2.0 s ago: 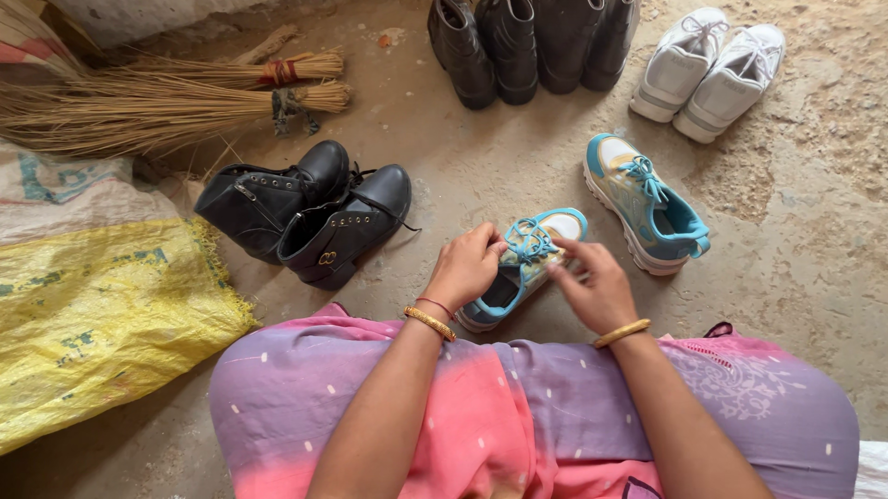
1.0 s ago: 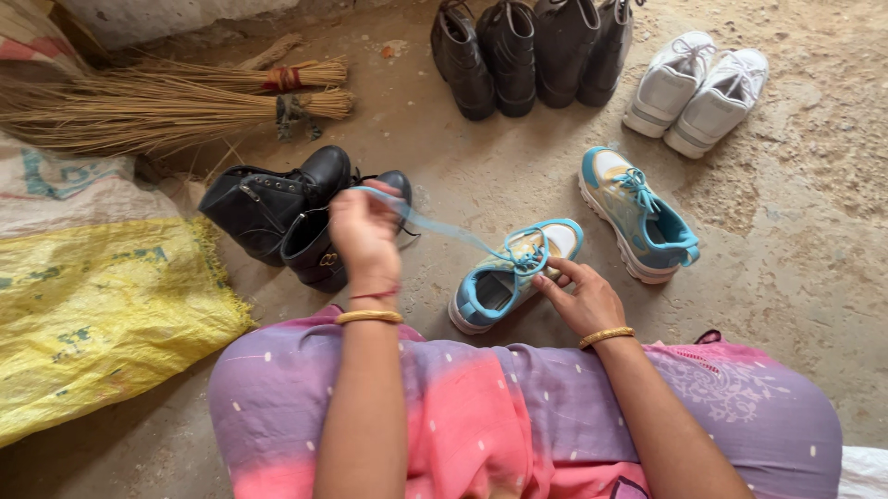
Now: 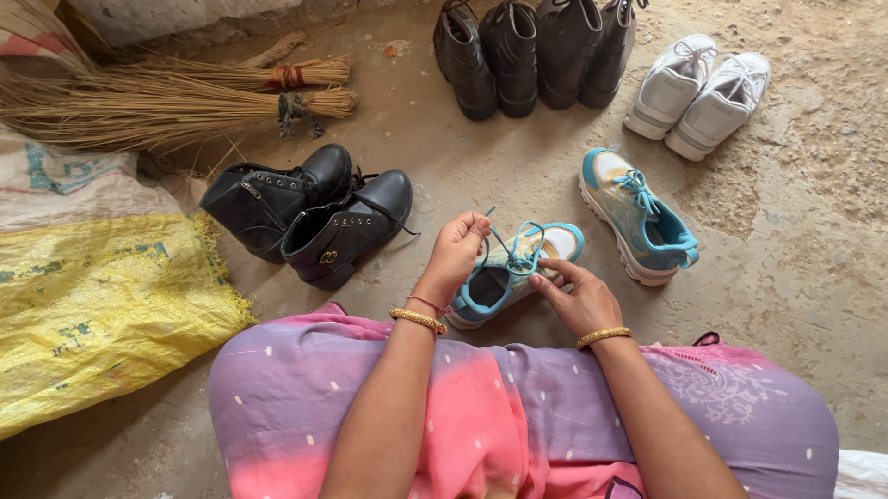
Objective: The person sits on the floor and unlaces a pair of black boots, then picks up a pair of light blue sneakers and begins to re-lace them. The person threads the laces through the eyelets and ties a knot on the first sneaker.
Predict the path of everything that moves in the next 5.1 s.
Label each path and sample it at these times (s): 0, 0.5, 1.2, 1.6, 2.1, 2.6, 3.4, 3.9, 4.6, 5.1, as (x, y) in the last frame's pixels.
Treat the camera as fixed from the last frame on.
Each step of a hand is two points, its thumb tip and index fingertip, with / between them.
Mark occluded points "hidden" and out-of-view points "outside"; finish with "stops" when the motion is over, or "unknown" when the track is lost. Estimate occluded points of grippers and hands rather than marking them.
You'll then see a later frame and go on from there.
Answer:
left hand: (487, 220)/(492, 232) (495, 239)/(485, 233) (448, 194)/(470, 229) (483, 213)/(489, 186) (472, 208)/(478, 182) (467, 233)/(457, 219) (513, 264)/(515, 261) (506, 264)/(514, 262) (512, 265)/(513, 258) (510, 272)/(510, 260)
right hand: (532, 281)/(541, 265) (545, 273)/(549, 267) (577, 256)/(573, 254) (598, 245)/(605, 237) (534, 277)/(539, 271) (693, 242)/(685, 245) (522, 279)/(523, 267) (529, 275)/(530, 270) (528, 275)/(529, 272) (521, 280)/(526, 271)

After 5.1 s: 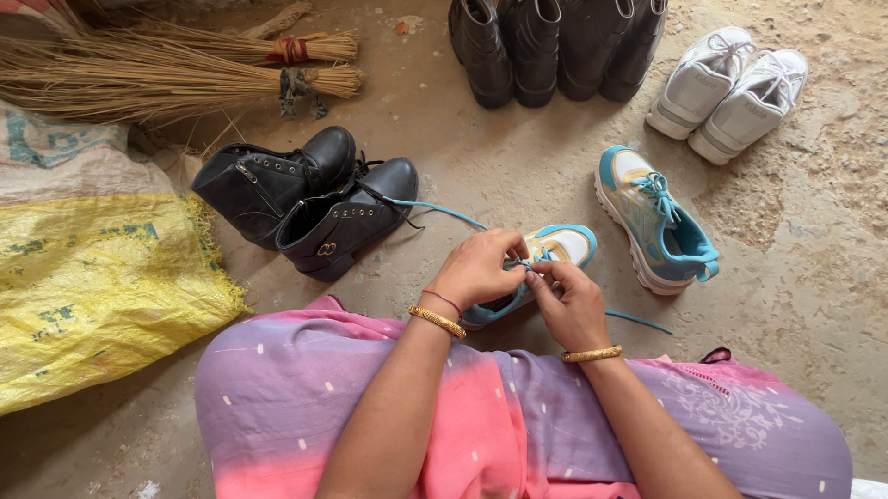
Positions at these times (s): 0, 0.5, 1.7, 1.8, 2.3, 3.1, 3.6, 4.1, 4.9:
left hand: (519, 270)/(520, 257) (518, 259)/(514, 252) (517, 238)/(495, 228) (524, 265)/(506, 235) (514, 258)/(513, 257) (511, 261)/(504, 240) (488, 281)/(491, 275) (506, 289)/(504, 259) (506, 293)/(522, 252)
right hand: (530, 279)/(535, 269) (565, 265)/(564, 283) (561, 272)/(609, 253) (552, 275)/(600, 253) (520, 290)/(549, 242) (531, 289)/(557, 253) (609, 294)/(613, 281) (543, 274)/(548, 267) (539, 274)/(547, 272)

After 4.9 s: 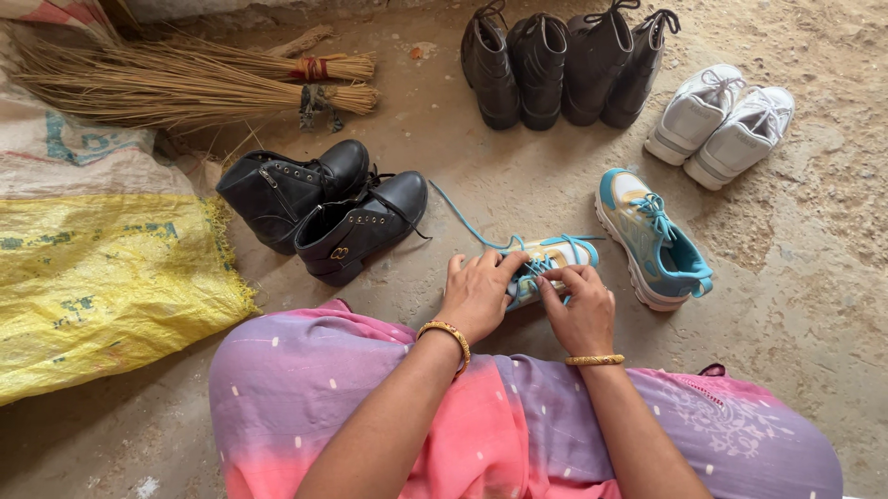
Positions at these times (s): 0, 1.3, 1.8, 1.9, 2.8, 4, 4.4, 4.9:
right hand: (538, 282)/(546, 281) (543, 279)/(551, 278) (546, 281)/(551, 279) (551, 284)/(557, 281) (652, 268)/(673, 252) (569, 282)/(576, 282) (548, 282)/(553, 281) (547, 280)/(554, 273)

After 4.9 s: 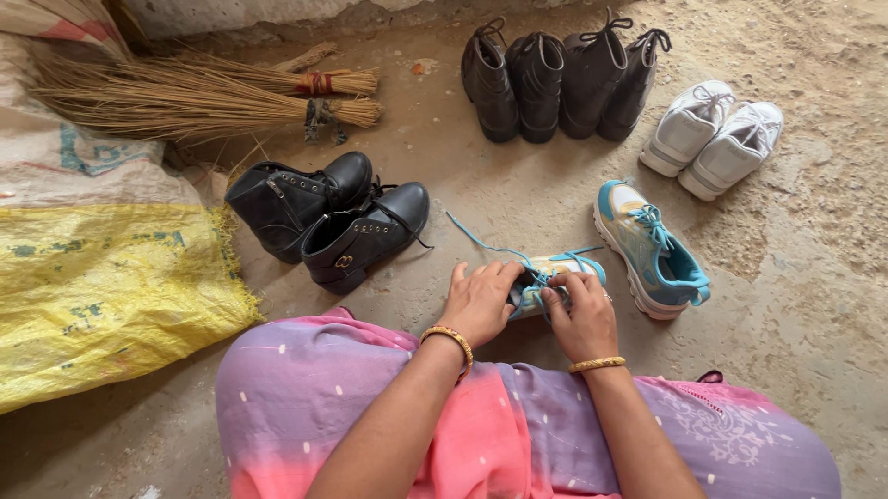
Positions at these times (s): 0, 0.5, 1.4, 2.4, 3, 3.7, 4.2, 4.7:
right hand: (547, 290)/(554, 284) (567, 301)/(575, 299) (576, 290)/(585, 291) (565, 288)/(576, 281) (583, 290)/(588, 287) (584, 290)/(589, 288) (555, 289)/(560, 285) (557, 283)/(569, 274)

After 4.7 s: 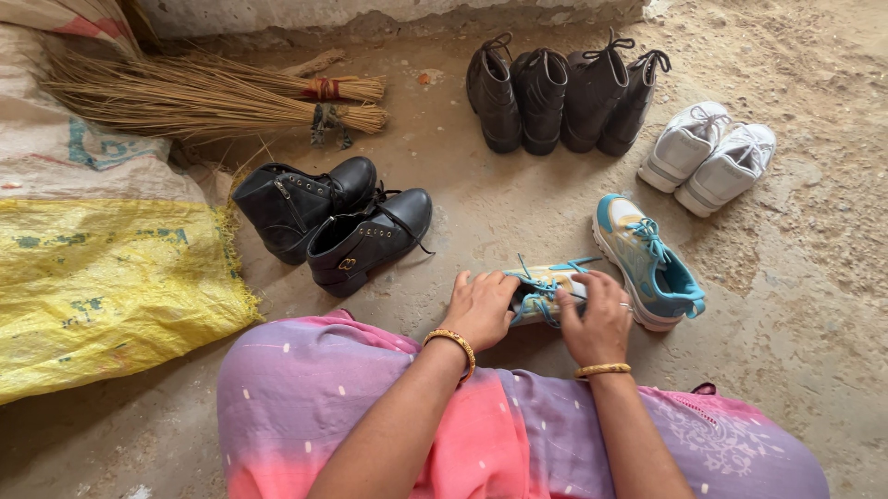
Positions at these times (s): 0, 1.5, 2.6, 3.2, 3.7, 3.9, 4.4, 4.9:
light blue shoelace: (545, 290) (551, 291) (554, 295) (555, 295) (541, 309) (542, 310) (550, 307) (555, 304)
left hand: (509, 313)/(516, 288) (514, 316)/(522, 284) (511, 316)/(520, 279) (533, 317)/(535, 300) (516, 303)/(525, 305) (517, 304)/(525, 307) (527, 309)/(534, 299) (528, 306)/(533, 298)
right hand: (560, 294)/(572, 285) (566, 303)/(569, 301) (592, 290)/(597, 293) (580, 294)/(585, 281) (544, 310)/(545, 306) (546, 311)/(549, 309) (559, 298)/(559, 284) (577, 290)/(580, 294)

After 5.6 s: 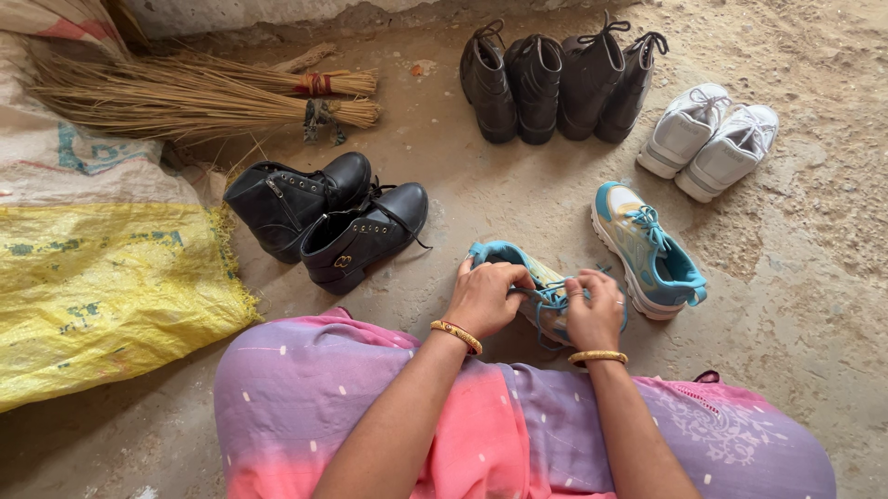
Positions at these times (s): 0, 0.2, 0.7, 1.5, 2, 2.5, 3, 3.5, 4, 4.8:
right hand: (564, 281)/(570, 286) (562, 283)/(568, 278) (570, 281)/(577, 286) (584, 277)/(594, 273) (579, 279)/(583, 280) (544, 293)/(549, 290) (550, 288)/(552, 281) (629, 269)/(627, 274) (595, 275)/(602, 277) (547, 298)/(555, 300)

